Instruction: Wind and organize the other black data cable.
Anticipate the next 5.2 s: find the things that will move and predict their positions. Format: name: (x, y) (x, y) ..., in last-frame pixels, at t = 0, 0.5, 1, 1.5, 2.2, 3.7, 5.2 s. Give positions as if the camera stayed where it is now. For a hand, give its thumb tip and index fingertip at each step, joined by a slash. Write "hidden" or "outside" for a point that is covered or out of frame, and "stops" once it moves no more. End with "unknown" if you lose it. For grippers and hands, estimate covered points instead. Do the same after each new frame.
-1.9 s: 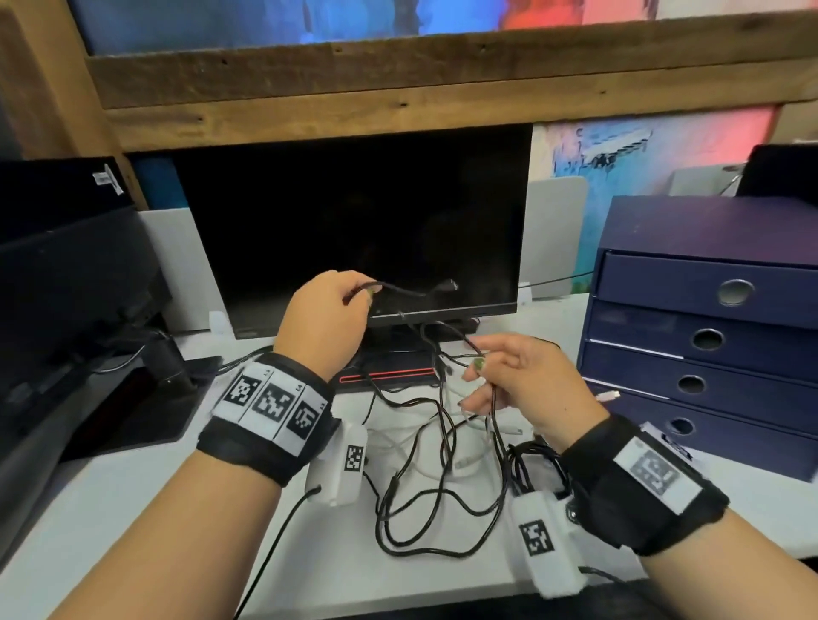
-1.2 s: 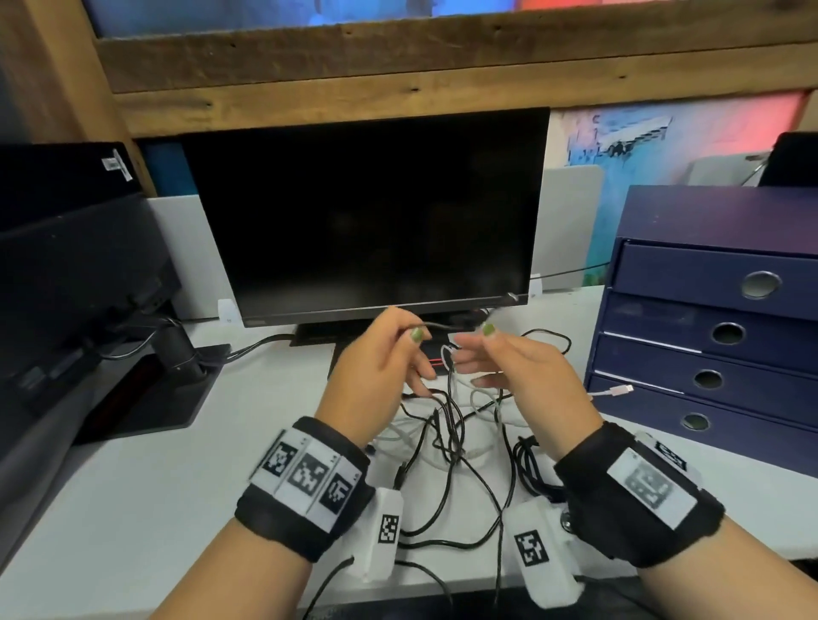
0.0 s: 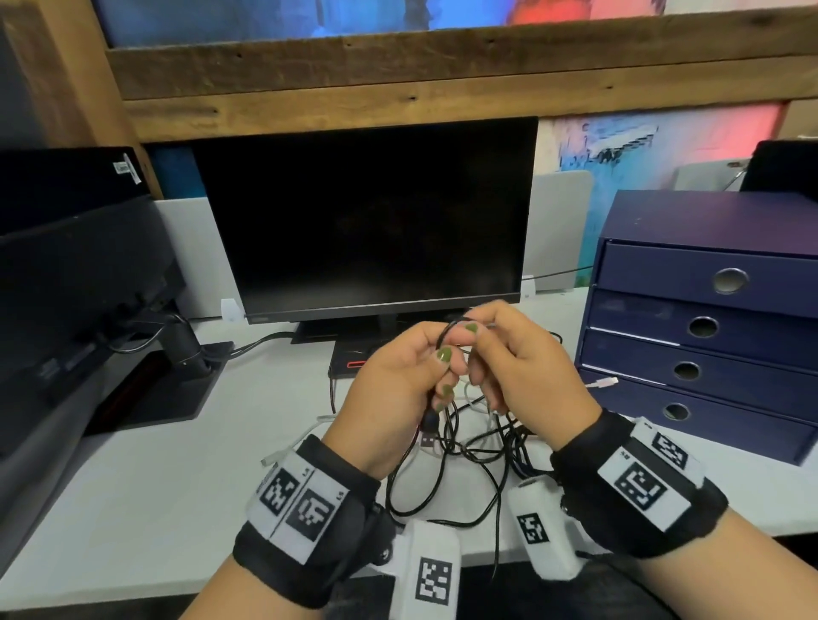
black data cable: (447, 352) (425, 375) (449, 392) (450, 342) (463, 367) (397, 321) (429, 363)
left hand: (444, 356)/(473, 344) (422, 320)/(451, 293) (432, 365)/(459, 368) (399, 348)/(402, 380) (461, 382)/(488, 408) (410, 313)/(419, 324) (411, 356)/(429, 382)
right hand: (471, 321)/(455, 329) (431, 393)/(411, 408) (456, 396)/(425, 397) (479, 364)/(457, 330) (465, 337)/(446, 353) (429, 426)/(409, 426) (483, 388)/(478, 334)

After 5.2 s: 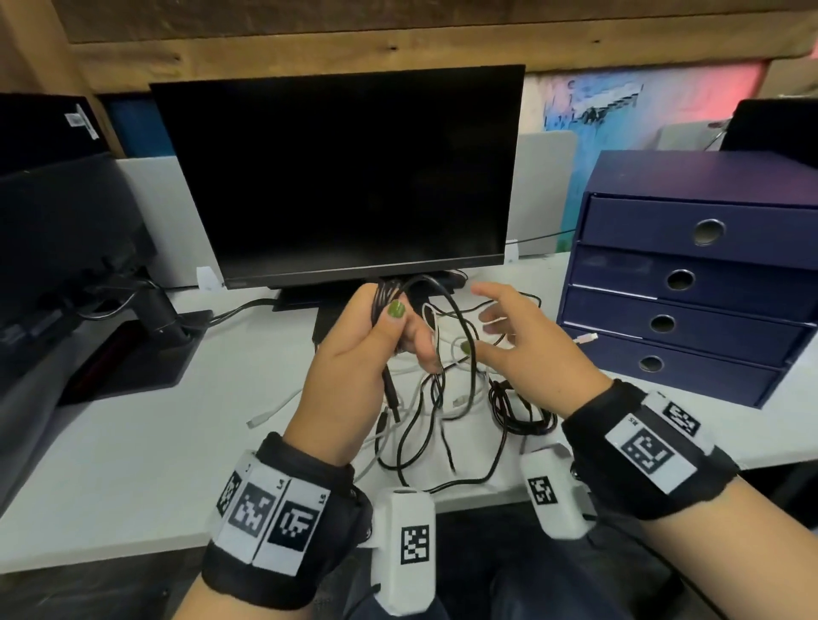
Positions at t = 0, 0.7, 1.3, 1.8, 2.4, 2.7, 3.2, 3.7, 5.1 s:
black data cable: (415, 313) (436, 356) (434, 350) (405, 345) (438, 357) (450, 351) (402, 353) (451, 362) (365, 324)
left hand: (398, 301)/(417, 326) (449, 323)/(477, 342) (426, 333)/(440, 372) (403, 299)/(433, 317) (457, 362)/(451, 382) (426, 337)/(443, 374) (391, 304)/(415, 309) (478, 388)/(457, 378) (382, 310)/(374, 345)
right hand: (470, 339)/(464, 286) (453, 328)/(434, 351) (449, 331)/(448, 341) (420, 346)/(403, 386) (445, 361)/(437, 350) (458, 330)/(428, 307) (427, 408)/(406, 431) (497, 337)/(468, 343) (499, 337)/(482, 361)

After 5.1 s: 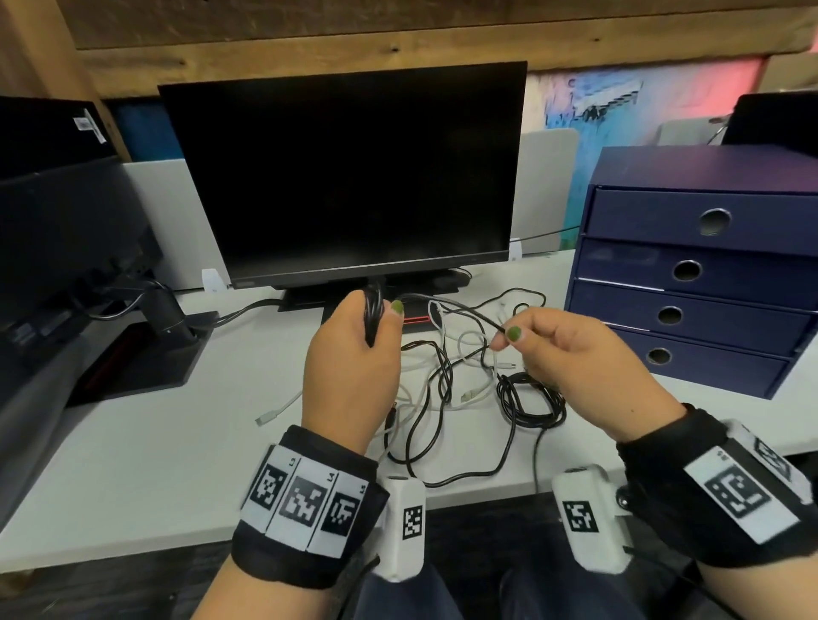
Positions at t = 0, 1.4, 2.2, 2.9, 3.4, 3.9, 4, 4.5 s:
black data cable: (376, 314) (463, 352) (463, 329) (486, 336) (475, 337) (466, 334) (458, 336) (458, 344)
left hand: (392, 300)/(385, 336) (466, 340)/(469, 379) (442, 331)/(457, 291) (466, 338)/(489, 297) (446, 332)/(470, 295) (431, 332)/(448, 274) (424, 336)/(444, 283) (440, 326)/(456, 281)
right hand: (509, 325)/(493, 349) (467, 308)/(431, 331) (509, 311)/(473, 288) (481, 330)/(471, 321) (471, 347)/(456, 310) (470, 347)/(486, 289) (476, 340)/(477, 288) (461, 376)/(433, 309)

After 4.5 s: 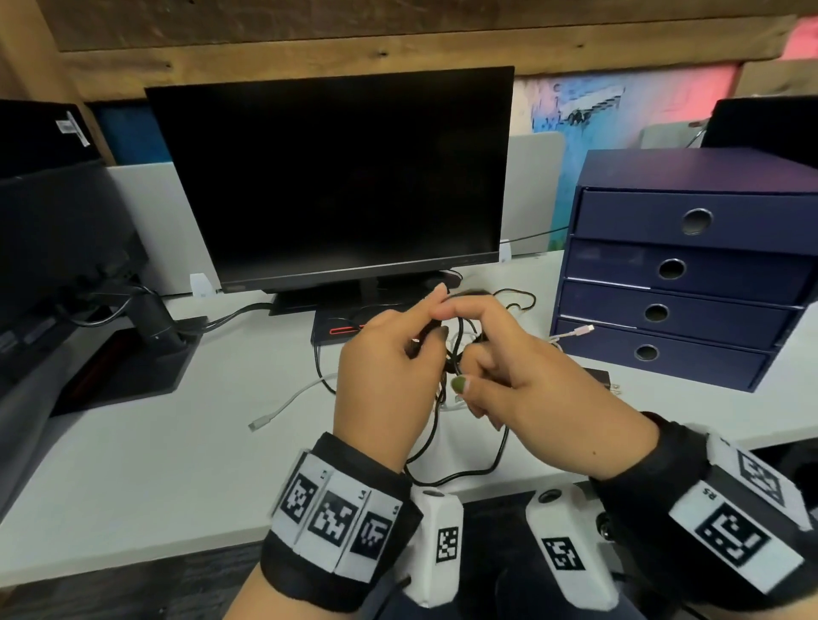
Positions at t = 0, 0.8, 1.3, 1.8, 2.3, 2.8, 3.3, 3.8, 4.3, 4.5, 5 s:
black data cable: (454, 343) (465, 352) (475, 344) (463, 348) (474, 337) (475, 338) (479, 342) (442, 326) (446, 324) (437, 331) (427, 338)
left hand: (435, 326)/(451, 281) (429, 341)/(461, 308) (448, 335)/(467, 296) (439, 338)/(458, 304) (440, 333)/(459, 300) (442, 334)/(462, 303) (443, 337)/(460, 304) (416, 325)/(425, 291) (427, 329)/(420, 268) (422, 323)/(421, 279) (411, 326)/(420, 308)
right hand: (458, 374)/(430, 309) (503, 283)/(486, 272) (497, 317)/(462, 310) (473, 329)/(451, 294) (455, 354)/(463, 348) (471, 362)/(460, 317) (464, 364)/(466, 309) (482, 332)/(473, 320) (460, 360)/(475, 351) (470, 344)/(466, 354) (480, 348)/(473, 351)

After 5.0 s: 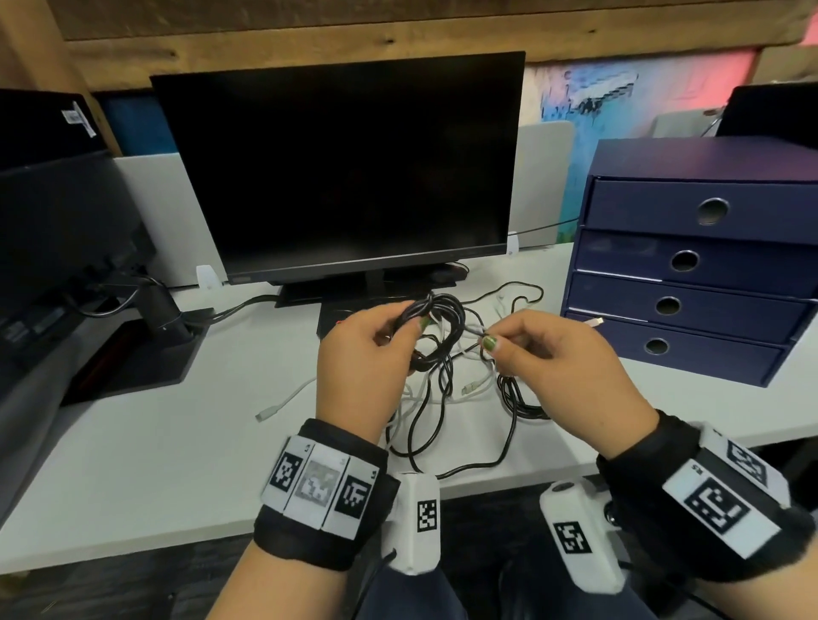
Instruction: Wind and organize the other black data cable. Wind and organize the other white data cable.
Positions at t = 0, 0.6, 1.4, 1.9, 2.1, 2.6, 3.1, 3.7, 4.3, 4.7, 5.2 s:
black data cable: (435, 330) (514, 392) (600, 413) (591, 409) stops
white data cable: (468, 373) (468, 373) (468, 373) (468, 373) (468, 373) (468, 373) (468, 373) (405, 362) (525, 255) (503, 280) (464, 298)
long thin black cable: (437, 403) (437, 403) (461, 368) (448, 366) (428, 359) (393, 354) (392, 353) (383, 352) (395, 350) (413, 365) (413, 365)
left hand: (418, 318)/(427, 300) (475, 366)/(484, 367) (428, 450)/(453, 449) (406, 407)/(414, 405) (373, 371)/(383, 373) (310, 350)/(316, 348) (345, 363)/(357, 344) (394, 400)/(384, 376) (317, 380)/(323, 370) (347, 401)/(383, 400) (429, 313)/(442, 296)
right hand: (488, 340)/(481, 343) (534, 369)/(522, 361) (630, 405)/(621, 401) (541, 375)/(520, 373) (511, 383)/(479, 380) (444, 412)/(434, 400) (428, 434)/(406, 431) (432, 359)/(407, 349) (586, 202)/(581, 177) (557, 242)/(544, 195) (541, 263)/(512, 206)

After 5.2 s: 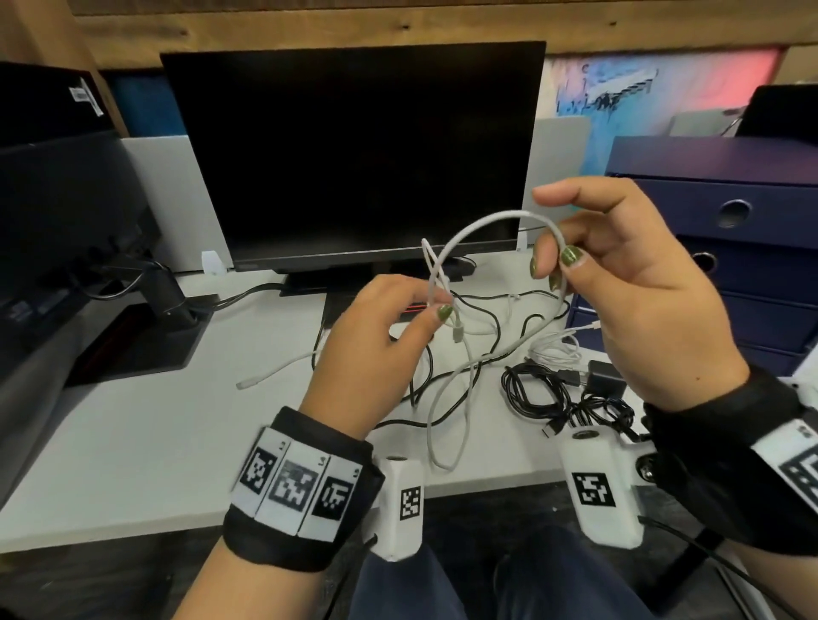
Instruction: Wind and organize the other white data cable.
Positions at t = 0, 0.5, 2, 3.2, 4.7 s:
white data cable: (492, 294) (498, 288) (496, 335) (490, 329) (454, 292)
left hand: (441, 307)/(455, 290) (443, 290)/(478, 304) (482, 337)/(510, 371) (475, 331)/(492, 360) (485, 310)/(469, 329)
right hand: (561, 260)/(535, 200) (568, 254)/(536, 200) (509, 296)/(482, 274) (502, 308)/(485, 294) (483, 335)/(467, 355)

